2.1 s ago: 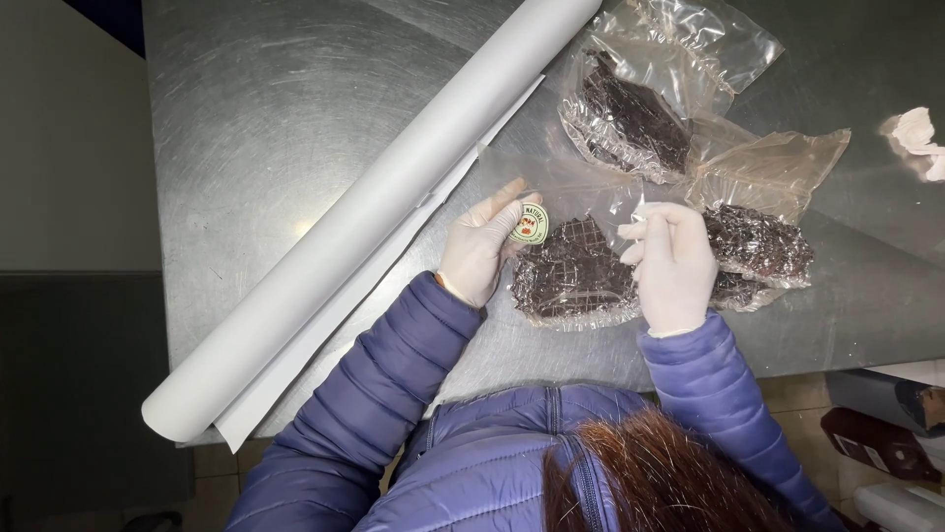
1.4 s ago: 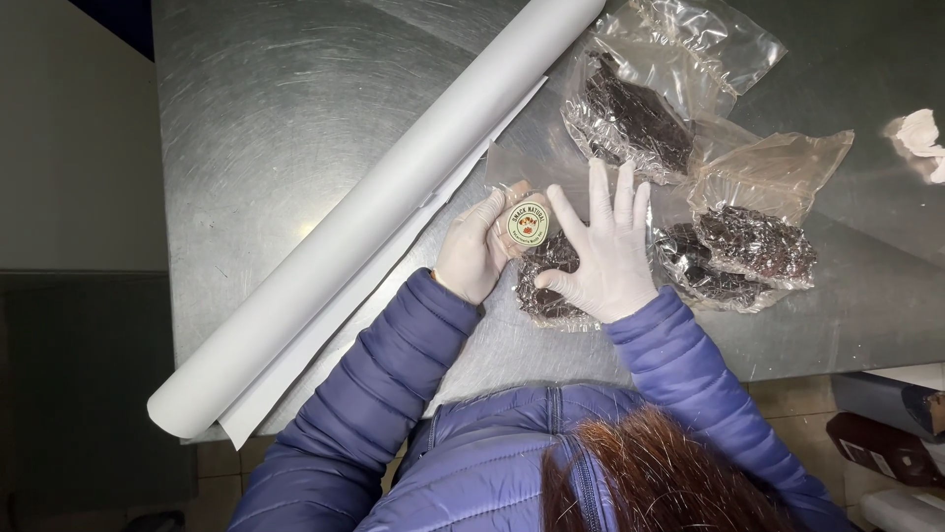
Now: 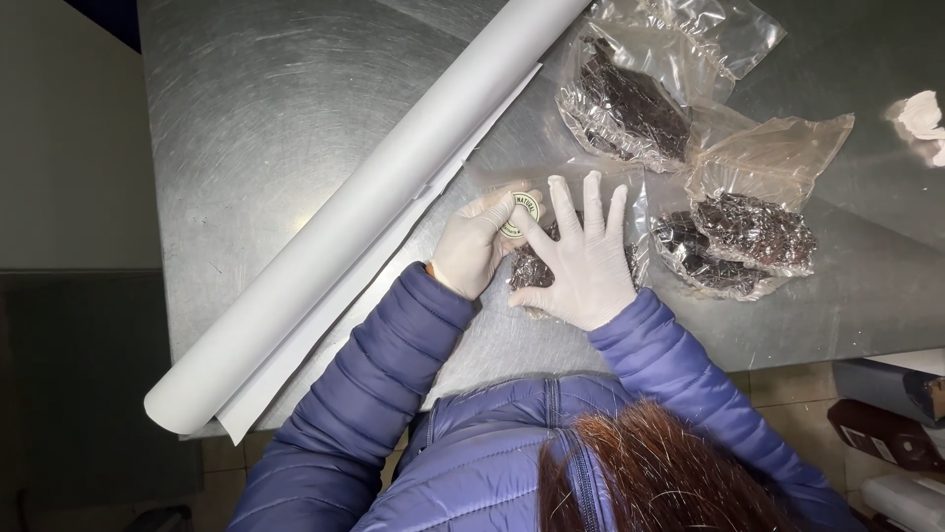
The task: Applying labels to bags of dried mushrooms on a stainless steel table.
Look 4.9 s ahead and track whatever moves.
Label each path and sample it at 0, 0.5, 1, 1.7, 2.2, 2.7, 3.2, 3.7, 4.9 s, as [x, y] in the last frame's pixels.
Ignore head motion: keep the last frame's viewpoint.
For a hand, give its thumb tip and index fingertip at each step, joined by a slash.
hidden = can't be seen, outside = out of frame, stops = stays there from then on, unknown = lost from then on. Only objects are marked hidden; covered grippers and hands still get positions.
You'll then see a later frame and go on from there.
clear bag of dried mushrooms: [558, 241] [568, 240] [575, 237] [575, 189] outside [860, 42] stops
clear bag of dried mushrooms: [760, 204] [760, 204] [760, 204] [760, 204] [760, 204] [760, 204] [793, 171] [631, 241] [571, 243]
left hand: [505, 198]/[527, 188] [498, 189]/[536, 187] [492, 185]/[530, 184] [436, 162]/[470, 143] [463, 142]/[528, 145] [472, 148]/[523, 154] [488, 145]/[529, 155] [568, 255]/[536, 151] [514, 230]/[527, 181]
right hand: [509, 303]/[515, 200] [496, 300]/[521, 196] [506, 289]/[522, 196] [618, 248]/[596, 219] outside [850, 82]/[848, 90] [936, 104]/[928, 103] [722, 165]/[706, 170] [633, 228]/[628, 227]

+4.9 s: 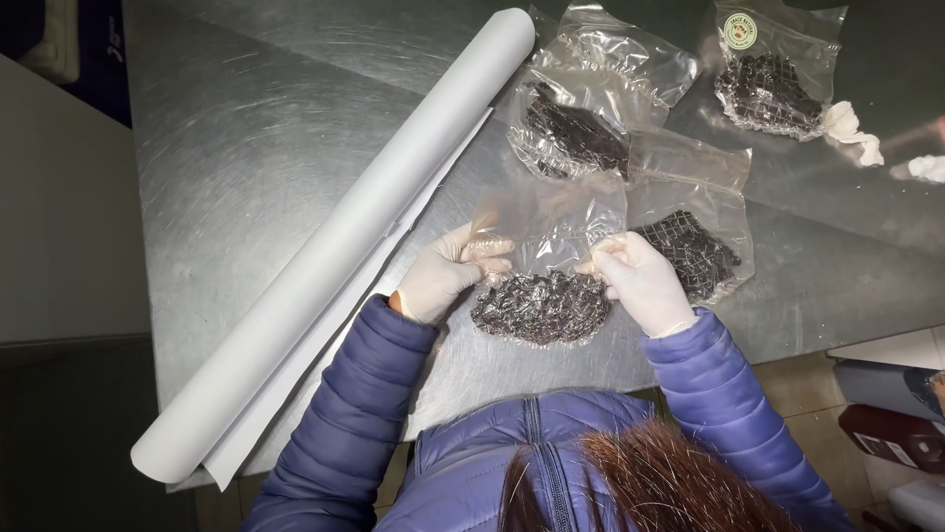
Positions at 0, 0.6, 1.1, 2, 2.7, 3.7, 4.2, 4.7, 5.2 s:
clear bag of dried mushrooms: [545, 273] [554, 266] [547, 267] [549, 238] [556, 274] [492, 351] stops
white roll of label sheet: [340, 241] [340, 241] [340, 241] [340, 241] [340, 241] [340, 241] [323, 224] [308, 194] [321, 202]
left hand: [486, 267]/[495, 221] [495, 255]/[505, 239] [473, 223]/[494, 222] [549, 322]/[539, 218] [515, 265]/[521, 252] [438, 226]/[431, 217] [409, 221]/[408, 204] [406, 244]/[361, 196] [412, 242]/[341, 208]
right hand: [599, 253]/[596, 253] [626, 246]/[608, 246] [621, 251]/[600, 252] [580, 272]/[565, 236] [608, 228]/[609, 222] [491, 203]/[484, 185] [448, 200]/[442, 207] [456, 204]/[439, 208] [413, 216]/[405, 207]

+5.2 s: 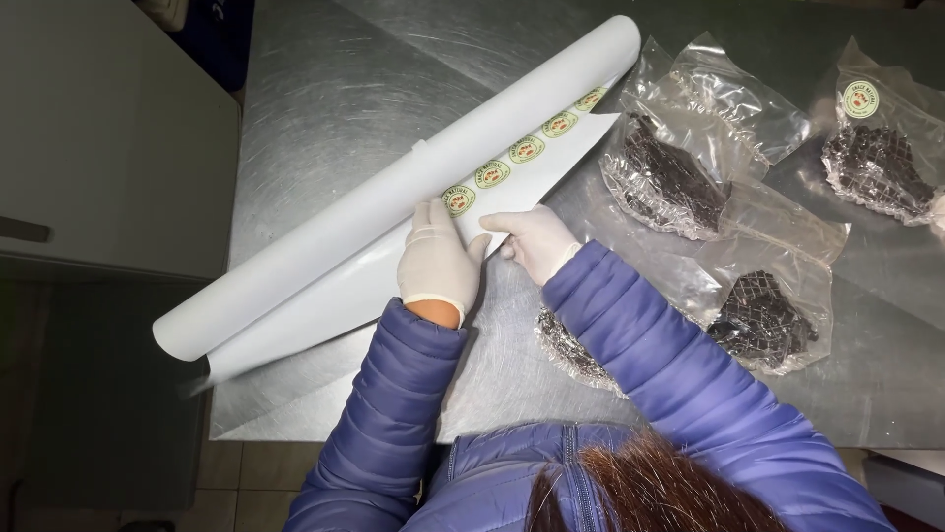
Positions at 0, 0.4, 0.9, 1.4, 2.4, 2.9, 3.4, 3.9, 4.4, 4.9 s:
clear bag of dried mushrooms: [591, 340] [591, 340] [591, 340] [591, 340] [591, 340] [591, 340] [591, 340] [591, 340] [591, 340] [615, 295]
white roll of label sheet: [408, 185] [425, 176] [427, 176] [422, 175] [422, 174] [412, 167] [418, 186] stops
round green label sticker: [458, 199] [458, 199] [455, 199] [454, 201] [456, 199] [448, 189] [438, 172] [525, 214] [708, 210] [789, 273]
left hand: [485, 239]/[426, 194] [468, 218]/[453, 188] [463, 212]/[457, 203] [463, 222]/[454, 203] [462, 213]/[457, 206] [440, 198]/[440, 200] [420, 191]/[428, 183] [509, 237]/[511, 222] [535, 241]/[512, 202] [554, 266]/[546, 259]
right hand: [488, 216]/[480, 206] [487, 221]/[474, 199] [487, 229]/[474, 205] [488, 231]/[477, 206] [490, 231]/[478, 206] [492, 234]/[480, 206] [495, 223]/[483, 222] [567, 202]/[555, 213] [730, 220]/[722, 215] [794, 287]/[800, 286]

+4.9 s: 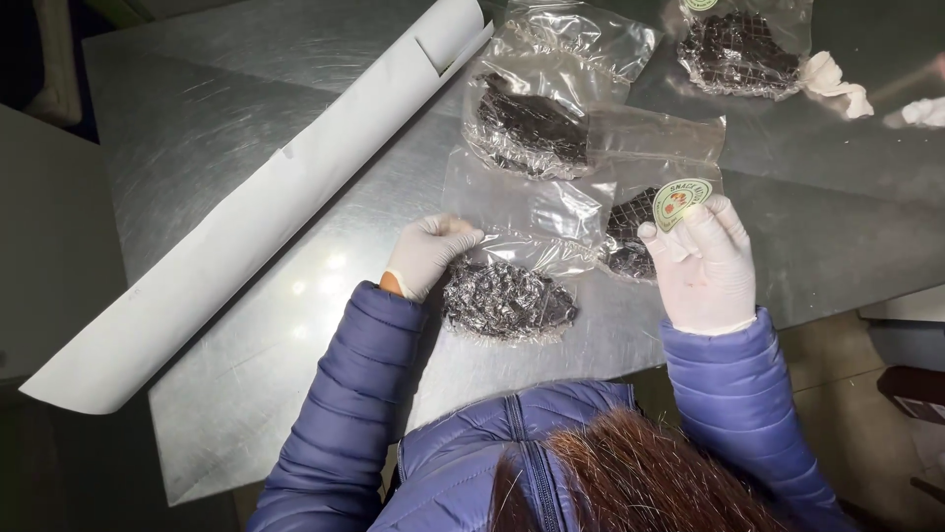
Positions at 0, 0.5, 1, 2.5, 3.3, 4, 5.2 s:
round green label sticker: [682, 202] [533, 246] [539, 246] [497, 257] [496, 253] [491, 246] [499, 252]
left hand: [480, 242]/[475, 236] [483, 267]/[504, 221] [477, 248]/[489, 242] [461, 229]/[495, 225] [486, 243]/[499, 225] [478, 233]/[485, 209] [474, 226]/[505, 220]
right hand: [699, 213]/[705, 211] [548, 248]/[548, 244] [557, 247]/[560, 245] [520, 256]/[515, 256] [518, 254]/[516, 255] [593, 222]/[571, 237] [482, 254]/[529, 221]

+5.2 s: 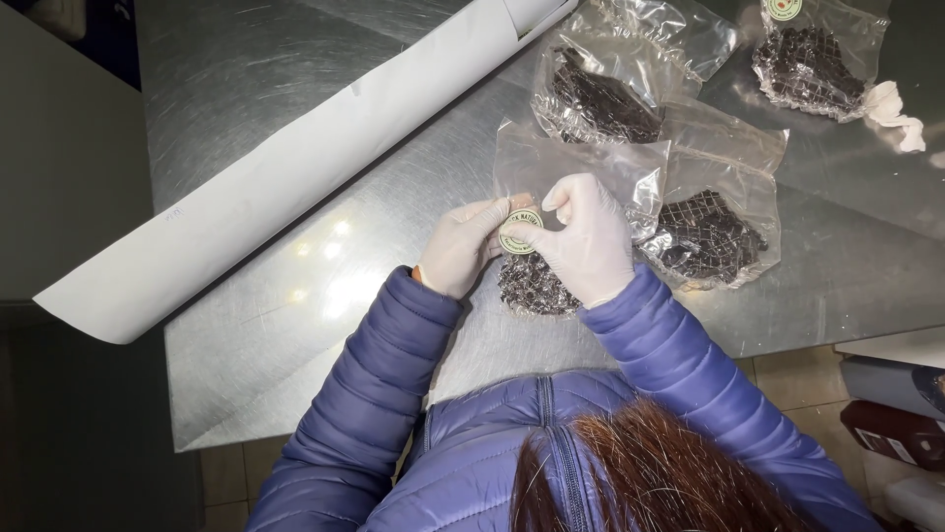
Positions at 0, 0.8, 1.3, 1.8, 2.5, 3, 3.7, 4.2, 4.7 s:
right hand: [506, 232]/[557, 202] [518, 247]/[563, 197] [531, 265]/[568, 206] [548, 233]/[588, 198] [525, 230]/[567, 200] [527, 247]/[570, 203] [539, 226]/[569, 206] [522, 245]/[556, 198] [507, 249]/[556, 193]

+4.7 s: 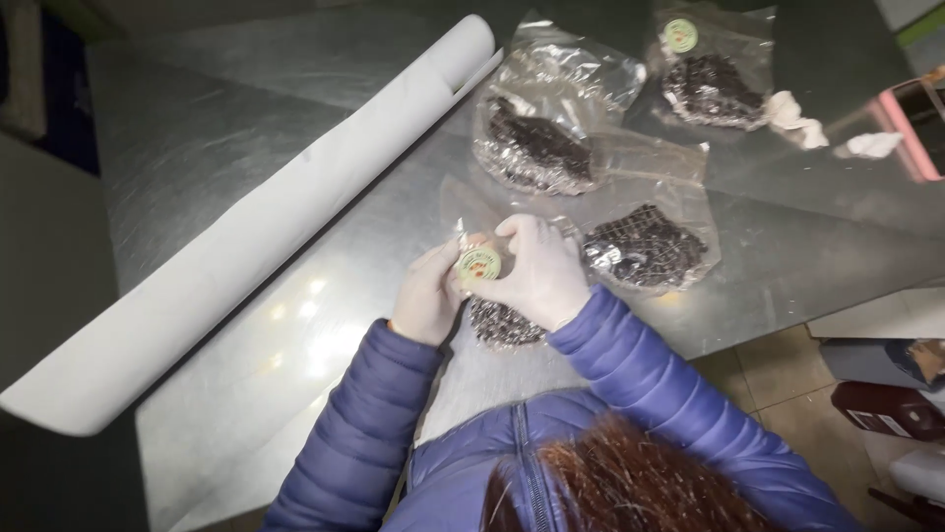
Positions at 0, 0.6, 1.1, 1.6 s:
clear bag of dried mushrooms: [506, 282] [485, 191] [641, 33] [692, 25]
round green label sticker: [478, 267] [430, 229] [583, 21] outside
left hand: [455, 245]/[486, 242] [390, 217]/[417, 203] [377, 206]/[413, 186] [390, 214]/[428, 200]
right hand: [469, 287]/[507, 228] [549, 250]/[542, 200] [635, 104]/[630, 104] [709, 53]/[687, 64]

